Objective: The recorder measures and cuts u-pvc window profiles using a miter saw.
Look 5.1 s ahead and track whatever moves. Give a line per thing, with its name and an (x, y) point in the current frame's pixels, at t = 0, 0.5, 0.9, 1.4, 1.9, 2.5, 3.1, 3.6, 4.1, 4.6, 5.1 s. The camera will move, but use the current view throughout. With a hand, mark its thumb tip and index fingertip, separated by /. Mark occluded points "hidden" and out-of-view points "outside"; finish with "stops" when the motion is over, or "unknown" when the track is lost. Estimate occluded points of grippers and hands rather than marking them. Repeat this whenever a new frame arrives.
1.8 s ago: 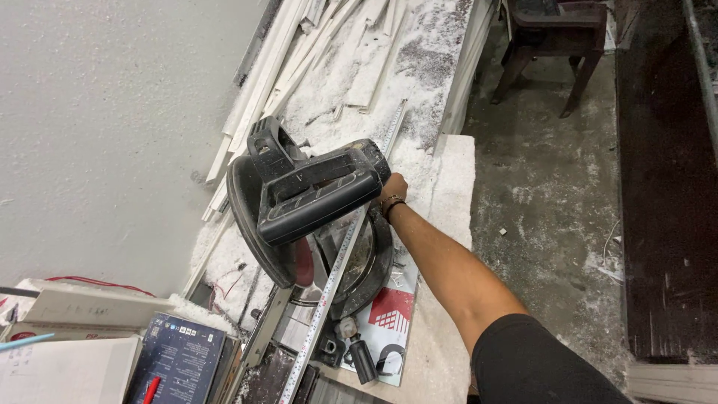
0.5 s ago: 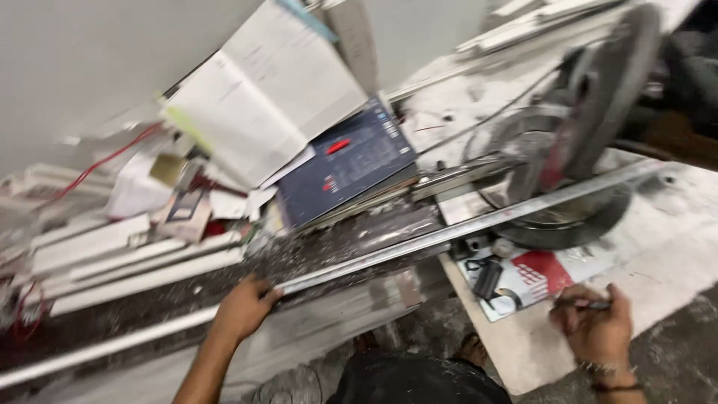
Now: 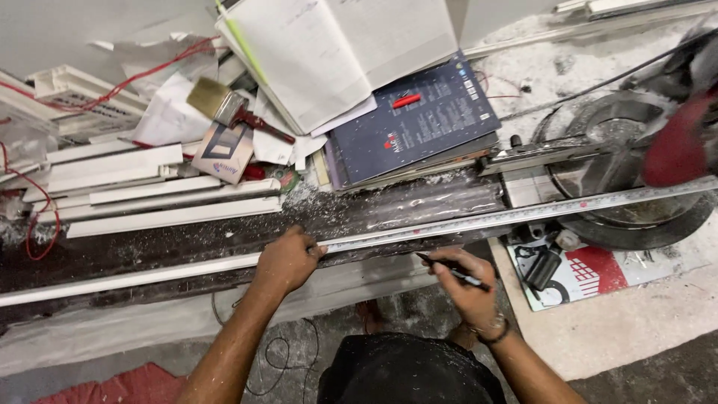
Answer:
miter saw: (656, 151) (656, 151) (656, 151) (656, 151) (656, 151) (656, 151) (656, 151) (656, 151) (656, 151) (656, 151) outside
tape measure: (494, 219) (467, 222) (463, 221) (460, 221) (460, 221) (474, 221) (517, 313) (507, 316) (604, 323) (613, 321) (613, 321)
black marker with red end: (454, 270) (406, 272) (401, 270) (398, 268) (397, 267) (433, 319) (526, 335) (518, 332) (615, 332) outside outside
long white uPVC profile: (236, 263) (236, 263) (236, 263) (236, 263) (236, 263) (236, 263) (236, 263) (236, 263) (442, 229) (454, 220) (487, 190)
left hand: (326, 249)/(314, 249) (323, 249)/(312, 252) (323, 249)/(311, 251) (323, 250)/(310, 254) (323, 248)/(311, 253) (326, 251)/(313, 245) (406, 291)/(402, 290) (506, 303)/(496, 299) (313, 262)/(301, 230) (360, 248)/(356, 220) (468, 196)/(451, 187)
right hand: (438, 265)/(432, 255) (383, 254)/(384, 251) (378, 252)/(379, 250) (378, 252)/(378, 251) (377, 252)/(378, 250) (405, 308)/(410, 310) (520, 311)/(494, 296) (505, 328)/(490, 306) (579, 324)/(619, 316) outside outside

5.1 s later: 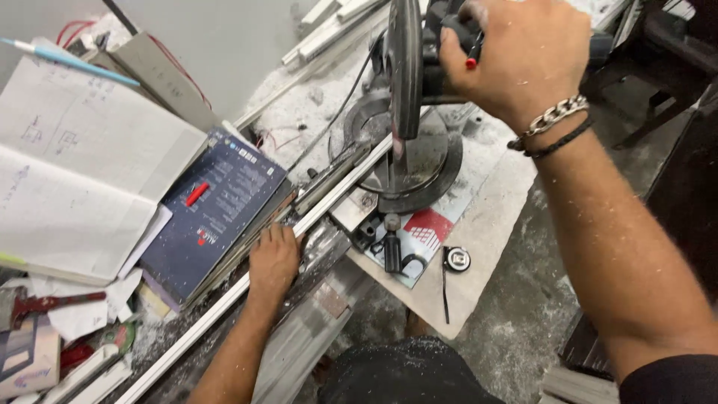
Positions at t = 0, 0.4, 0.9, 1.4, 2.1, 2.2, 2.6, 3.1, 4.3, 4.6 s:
miter saw: (426, 79) (433, 67) (433, 61) (430, 65) (424, 52) (424, 51) (435, 49) (443, 57) (462, 109) (461, 111)
black marker with red end: (476, 50) (492, 16) (488, 22) (485, 25) outside outside outside (458, 7) (464, 94) (462, 104)
long white uPVC profile: (303, 227) (310, 223) (311, 221) (307, 228) (253, 266) (250, 265) (298, 219) (318, 205) (330, 201) (334, 200)
left hand: (301, 236)/(284, 237) (307, 237)/(287, 235) (306, 238)/(285, 236) (302, 245)/(283, 235) (313, 222)/(297, 223) (313, 222)/(293, 218) (289, 242)/(274, 238) (312, 220)/(295, 220) (312, 216)/(296, 219) (315, 214)/(299, 219)
right hand: (457, 36)/(475, 18) (454, 20)/(474, 6) (452, 27)/(471, 12) (452, 29)/(473, 12) outside outside outside outside/(474, 5) (445, 104)/(461, 93) (444, 114)/(460, 95)

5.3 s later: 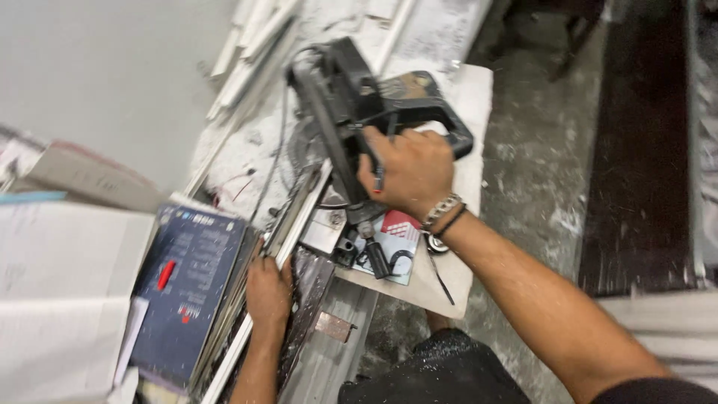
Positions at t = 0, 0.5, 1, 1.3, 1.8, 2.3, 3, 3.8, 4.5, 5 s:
miter saw: (365, 129) (371, 108) (346, 36) (349, 39) (368, 72) (373, 103) (377, 113) (382, 119) (356, 88) (333, 62)
black marker with red end: (381, 163) (384, 140) outside outside (367, 26) (376, 115) (383, 153) (388, 182) (387, 93) (387, 3)
long white uPVC profile: (287, 247) (246, 333) (245, 341) (242, 343) (240, 347) (236, 351) (234, 359) (233, 359) (250, 378) (259, 360)
left hand: (287, 258)/(274, 265) (287, 259)/(272, 264) (291, 277)/(269, 269) (288, 265)/(271, 265) (291, 263)/(271, 267) (292, 260)/(273, 266) (291, 262)/(273, 265) (292, 264)/(275, 264) (305, 279)/(288, 290) (308, 282)/(289, 282)
right hand: (364, 157)/(367, 130) (364, 133)/(369, 107) outside outside (341, 36)/(350, 18) (354, 120)/(351, 97) (363, 145)/(357, 119) (368, 169)/(365, 143) unknown

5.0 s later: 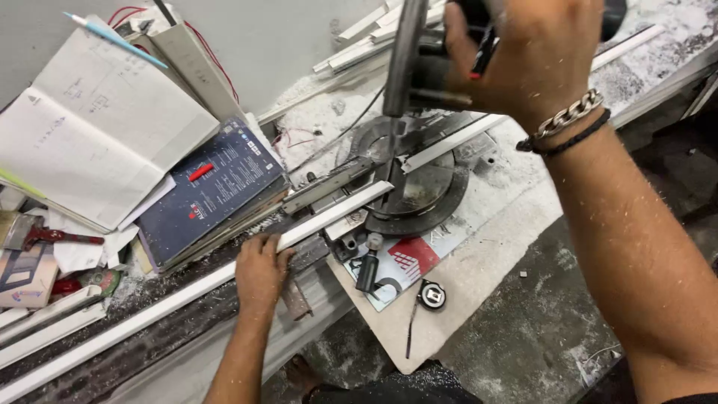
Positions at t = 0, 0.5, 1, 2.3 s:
miter saw: (432, 79) (445, 111) stops
black marker with red end: (485, 54) (615, 180) hidden hidden
long white uPVC profile: (213, 281) (210, 292) (219, 287) (232, 275)
shorter white uPVC profile piece: (494, 120) (494, 120) (563, 82) (568, 81)
left hand: (291, 248)/(277, 237) (289, 250)/(281, 244) (293, 250)/(281, 243) (239, 282)/(227, 273)
right hand: (481, 21)/(483, 2) (619, 100)/(624, 92) (417, 158)/(422, 145) (421, 150)/(431, 148)

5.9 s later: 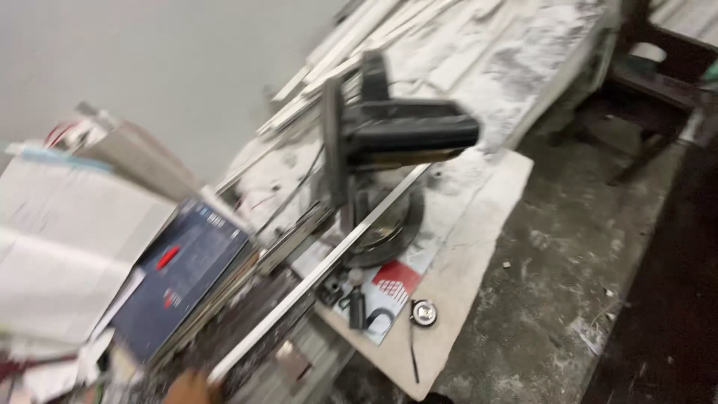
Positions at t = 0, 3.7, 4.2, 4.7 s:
tape measure: (423, 313) (374, 216) (372, 217) hidden
right hand: (624, 315)/(625, 300) (428, 171)/(429, 174) (432, 167)/(430, 172) (449, 196)/(437, 196)

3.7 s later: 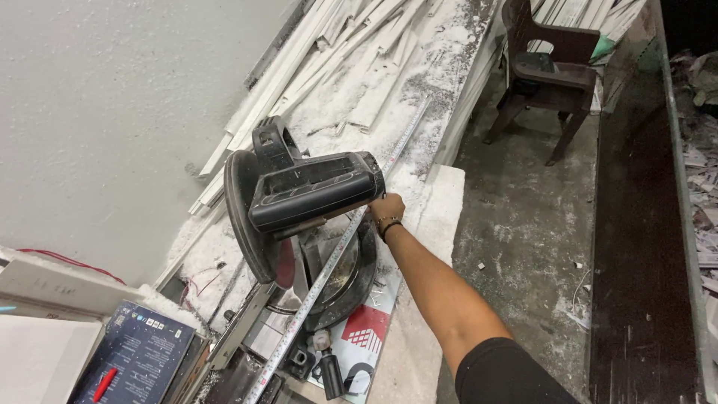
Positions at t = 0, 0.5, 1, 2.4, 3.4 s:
tape measure: (334, 258) (332, 260) hidden (294, 355) (288, 366)
right hand: (371, 203)/(373, 205) (373, 198)/(373, 203) (398, 221)/(387, 224) outside outside

